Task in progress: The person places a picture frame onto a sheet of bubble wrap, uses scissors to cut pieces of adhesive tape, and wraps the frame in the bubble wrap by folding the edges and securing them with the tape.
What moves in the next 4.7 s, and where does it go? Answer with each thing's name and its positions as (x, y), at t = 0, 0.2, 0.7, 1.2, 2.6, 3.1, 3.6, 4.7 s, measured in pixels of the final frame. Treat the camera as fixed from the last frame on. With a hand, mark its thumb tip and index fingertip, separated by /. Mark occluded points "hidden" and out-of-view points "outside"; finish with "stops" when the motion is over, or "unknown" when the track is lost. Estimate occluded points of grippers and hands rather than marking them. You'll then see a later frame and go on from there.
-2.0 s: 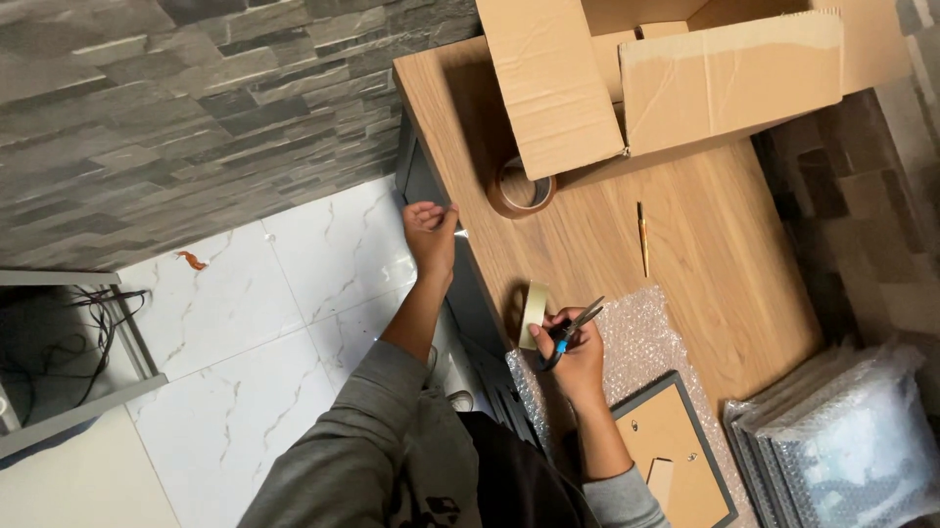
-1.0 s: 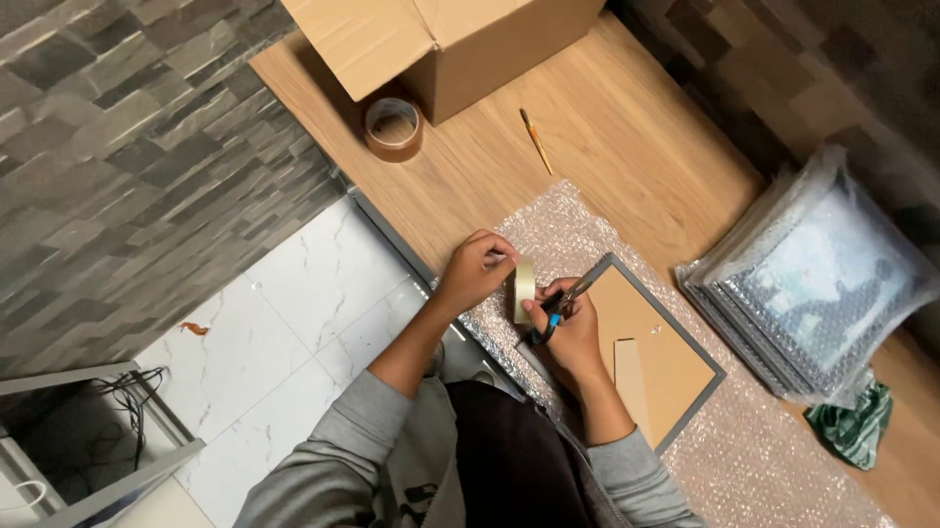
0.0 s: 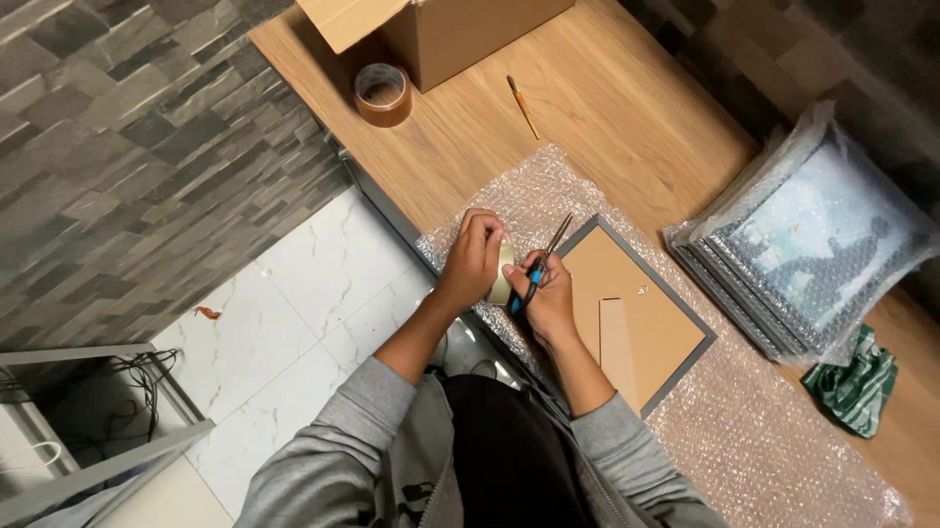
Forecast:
blue-handled scissors: (540, 265) (539, 264) (560, 261) (555, 252) (552, 247) (528, 258) (453, 207) (416, 185)
clear tape roll: (502, 274) (500, 276) (499, 272) (501, 274) (500, 271) (489, 253) (421, 201) (390, 177)
short clear tape piece: hidden hidden hidden hidden (492, 222) (474, 208) (303, 132) (313, 125)
left hand: (499, 231)/(497, 232) (496, 230)/(495, 231) (505, 262)/(495, 228) (512, 267)/(499, 229) (512, 267)/(493, 211) (494, 246)/(467, 205) (293, 132)/(296, 137) (317, 116)/(308, 127)
right hand: (505, 266)/(526, 263) (505, 264)/(524, 262) (538, 280)/(558, 262) (554, 287)/(565, 252) (539, 280)/(549, 242) (493, 263)/(515, 249) (423, 213)/(443, 196) (388, 192)/(407, 178)

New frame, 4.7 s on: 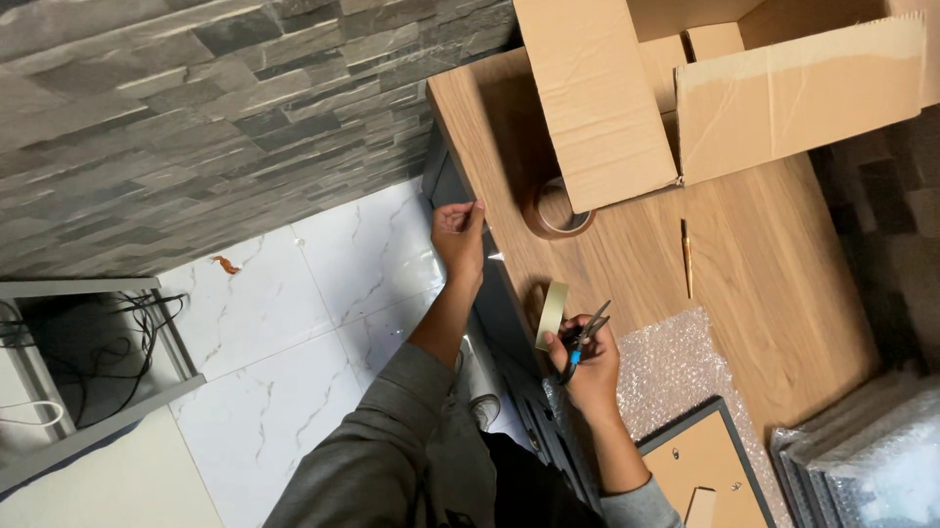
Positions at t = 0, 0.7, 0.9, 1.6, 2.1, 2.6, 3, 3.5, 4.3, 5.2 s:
blue-handled scissors: (580, 340) (581, 346) (591, 361) (663, 455) (654, 476) (648, 479) (651, 465) (657, 451) (678, 450) (665, 422)
clear tape roll: (551, 315) (556, 324) (568, 342) (662, 466) (659, 494) (652, 502) (647, 510) (643, 502) (657, 482) (654, 473)
left hand: (482, 202)/(466, 207) (484, 203)/(453, 210) (489, 216)/(458, 222) (674, 460)/(681, 446) (668, 490)/(678, 483) (664, 497)/(670, 498) (677, 516)/(667, 504) (678, 494)/(665, 479) (679, 485)/(678, 444) (675, 473)/(674, 429)
right hand: (546, 334)/(570, 325) (554, 344)/(578, 334) (568, 362)/(590, 352) (658, 479)/(681, 469) (655, 511)/(678, 496) (651, 515)/(672, 501) (646, 507)/(665, 498) (655, 491)/(669, 485) (683, 511)/(697, 478) (692, 492)/(699, 449)

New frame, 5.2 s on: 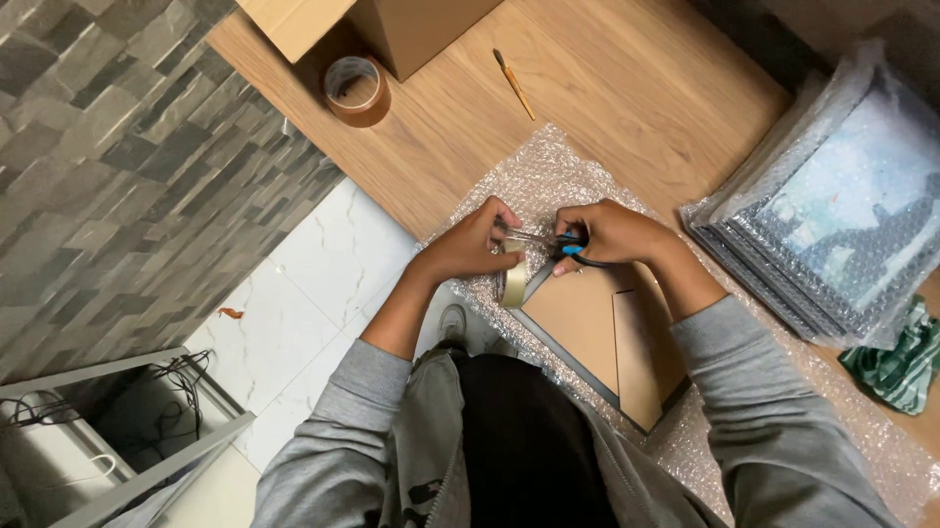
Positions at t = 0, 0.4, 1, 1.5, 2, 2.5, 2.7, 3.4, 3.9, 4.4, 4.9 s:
blue-handled scissors: (555, 242) (553, 241) (552, 244) (564, 201) (541, 191) (519, 174) (523, 190) (523, 190) (522, 186) (513, 123) (500, 113)
clear tape roll: (513, 274) (515, 276) (512, 274) (505, 274) (487, 245) (460, 222) (447, 213) (439, 136) stops
short clear tape piece: hidden hidden (508, 228) (488, 221) (434, 207) (394, 197) (390, 195) (409, 194) (432, 196) stops
left hand: (517, 261)/(507, 223) (521, 260)/(512, 224) (519, 263)/(511, 223) (506, 262)/(483, 209) (463, 226)/(421, 197) (432, 202)/(382, 191) (426, 198)/(375, 189) (434, 199)/(388, 178) (449, 221)/(422, 176) stops
right hand: (559, 277)/(562, 239) (554, 276)/(557, 241) (556, 279)/(561, 241) (539, 228)/(565, 199) (530, 213)/(546, 204) (460, 209)/(471, 204) (429, 227)/(427, 217) (429, 172)/(433, 137) (508, 194)/(533, 180) (500, 134)/(518, 121) (482, 121)/(503, 97)

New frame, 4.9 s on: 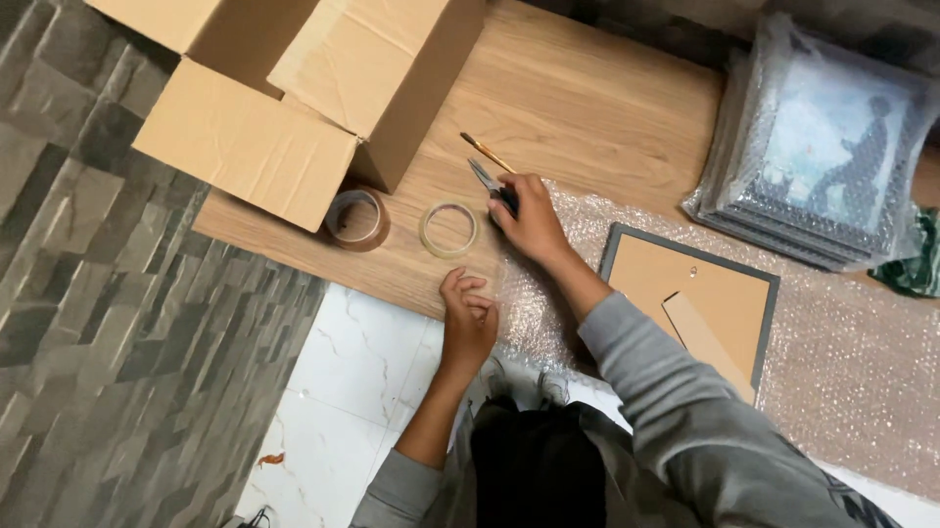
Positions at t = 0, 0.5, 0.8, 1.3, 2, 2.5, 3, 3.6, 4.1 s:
bubble wrap sheet: (778, 345) (812, 365) (849, 376) (854, 372) (829, 368) (827, 366) (814, 362) stops
short clear tape piece: (479, 290) (582, 285) (659, 299) (727, 322) (715, 321) (716, 315) (717, 314) (723, 321) (706, 314)
left hand: (491, 309)/(462, 271) (595, 330)/(576, 279) (662, 347)/(652, 295) (707, 382)/(726, 326) (714, 381)/(705, 337) (680, 335)/(689, 299) (689, 359)/(700, 311) (688, 357)/(698, 316) (688, 359)/(693, 324)
right hand: (491, 205)/(500, 177) (599, 276)/(593, 255) (680, 290)/(680, 284) (747, 326)/(744, 322) (704, 340)/(732, 293) (701, 338)/(732, 289) (702, 337)/(740, 289) (726, 327)/(728, 318) (708, 320)/(705, 310)

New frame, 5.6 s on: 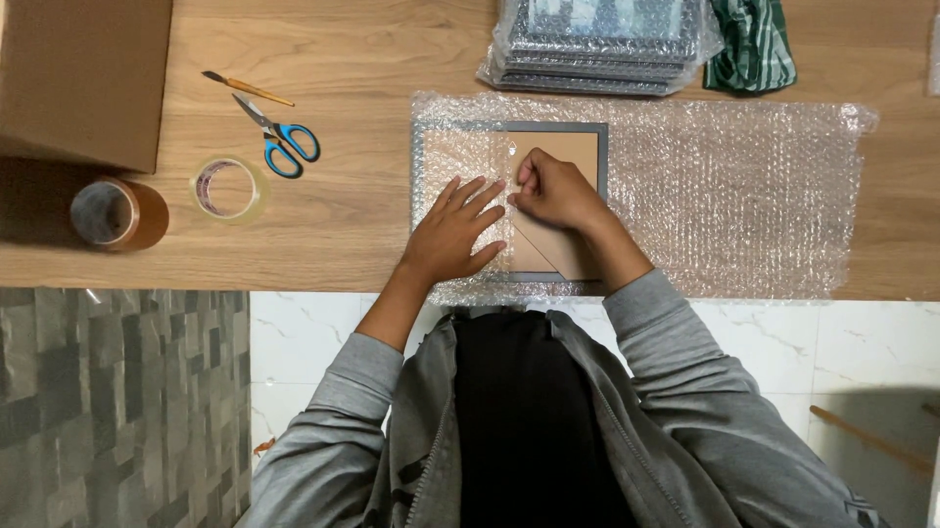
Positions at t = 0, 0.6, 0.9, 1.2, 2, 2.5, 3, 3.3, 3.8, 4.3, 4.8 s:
bubble wrap sheet: (634, 201) (636, 199) (635, 199) (634, 200) (640, 201) (641, 200) (650, 198) (650, 198) (649, 183) (655, 164) (658, 175)
left hand: (503, 247)/(503, 214) (503, 246)/(503, 213) (504, 247)/(504, 212) (503, 246)/(511, 207) (504, 244)/(519, 208) (504, 243)/(516, 207) (549, 225)/(541, 206) (638, 239)/(651, 216) (802, 191)/(825, 182) (833, 179)/(874, 176) (740, 136)/(789, 118)
right hand: (517, 204)/(523, 185) (522, 211)/(521, 185) (522, 203)/(524, 182) (522, 203)/(523, 182) (528, 208)/(534, 191) (527, 203)/(535, 192) (577, 201)/(583, 187) (725, 227)/(742, 216) (827, 244)/(880, 242) (844, 240)/(861, 233) (727, 238)/(749, 199)

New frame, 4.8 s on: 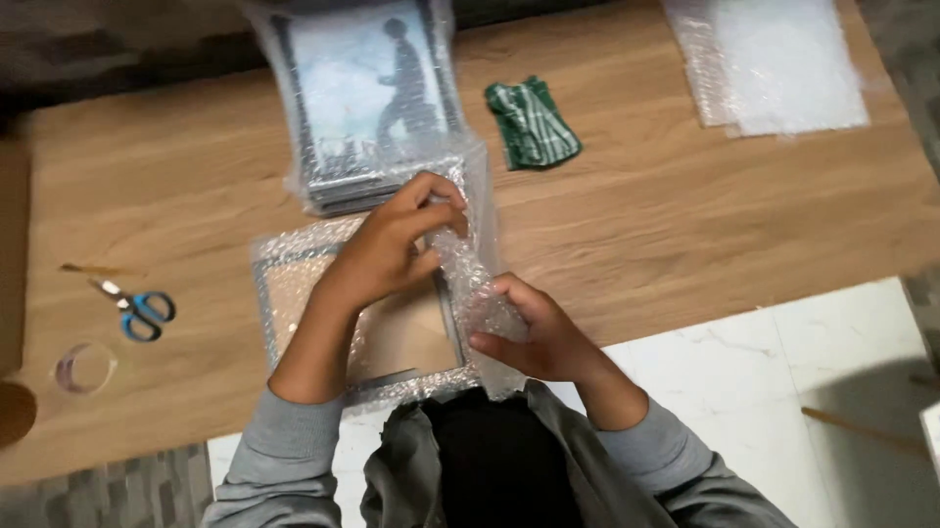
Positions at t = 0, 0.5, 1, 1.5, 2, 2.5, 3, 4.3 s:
grey picture frame: (367, 315) (367, 315) (367, 315) (367, 315) (359, 315) (370, 311) (370, 301) (400, 270)
bubble wrap sheet: (426, 286) (327, 338) (321, 328) (332, 321) (330, 318) (341, 314) (354, 307) (408, 275)
left hand: (440, 256)/(461, 238) (217, 330)/(207, 321) (153, 330)/(160, 317) (234, 356)/(220, 342) (232, 362)/(230, 349) (267, 356)/(243, 345) (277, 332)/(259, 334) (403, 308)/(356, 269)
right hand: (469, 340)/(476, 301) (251, 419)/(234, 382) (219, 407)/(199, 380) (193, 452)/(190, 396) (349, 328)/(341, 298) (377, 319)/(383, 289) (399, 324)/(406, 287) (452, 279)/(443, 240)

